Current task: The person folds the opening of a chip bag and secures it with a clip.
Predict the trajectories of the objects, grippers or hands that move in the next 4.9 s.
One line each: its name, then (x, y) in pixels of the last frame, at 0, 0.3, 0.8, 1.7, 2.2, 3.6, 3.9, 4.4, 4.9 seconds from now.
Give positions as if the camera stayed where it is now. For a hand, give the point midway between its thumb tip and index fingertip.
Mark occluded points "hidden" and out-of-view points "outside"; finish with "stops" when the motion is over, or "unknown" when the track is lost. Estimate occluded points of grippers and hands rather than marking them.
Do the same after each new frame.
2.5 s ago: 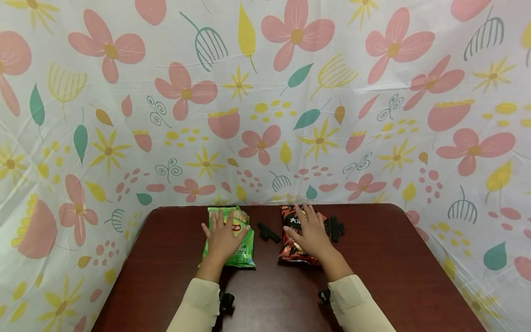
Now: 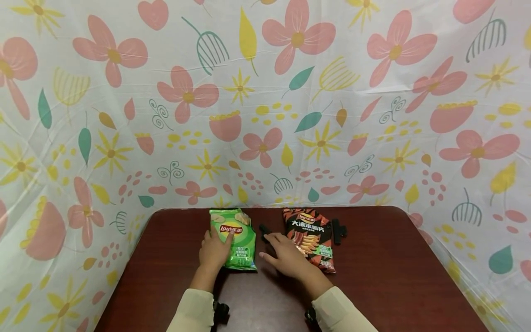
green Lay's chip bag: (232, 240) (232, 240) (233, 240) (235, 240) (237, 237) (239, 235) (239, 236) (239, 238) (242, 245)
right hand: (271, 245) (267, 248) (263, 256) (262, 254) (264, 248) (267, 236) (267, 236) stops

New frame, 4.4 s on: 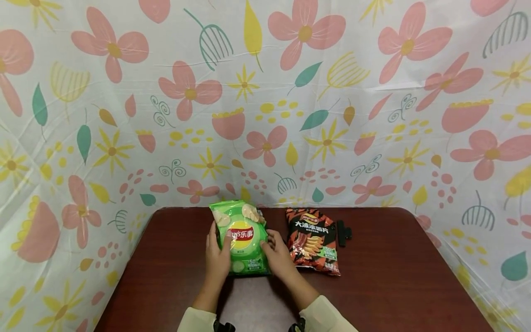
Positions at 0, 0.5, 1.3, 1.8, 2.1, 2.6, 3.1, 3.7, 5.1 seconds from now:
green Lay's chip bag: (241, 239) (245, 246) (246, 249) (245, 249) (245, 249) (245, 249) (245, 249) (246, 251) (246, 253)
left hand: (230, 226) (232, 225) (232, 222) (222, 216) (225, 213) (247, 209) (262, 210) (264, 217) (263, 212)

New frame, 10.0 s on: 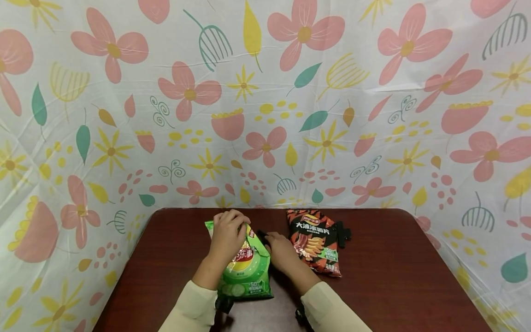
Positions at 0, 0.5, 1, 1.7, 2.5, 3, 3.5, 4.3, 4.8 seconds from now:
right hand: (273, 242) (272, 240) (272, 234) (272, 230) (275, 230) (275, 232) stops

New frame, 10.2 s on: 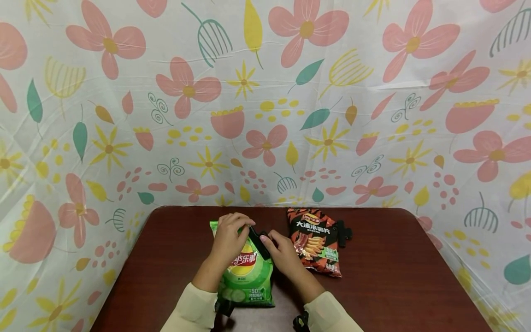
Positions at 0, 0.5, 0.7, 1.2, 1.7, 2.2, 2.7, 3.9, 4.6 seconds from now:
green Lay's chip bag: (244, 264) (243, 264) (243, 263) (244, 262) (245, 259) (246, 256) (247, 254) (245, 253) (238, 247)
black bag clip: (259, 243) (258, 242) (259, 242) (261, 241) (263, 239) (264, 236) (265, 234) (262, 234) (254, 225)
left hand: (261, 224) (256, 218) (253, 218) (242, 214) (233, 214) (227, 216) (228, 224) (234, 232) (227, 228)

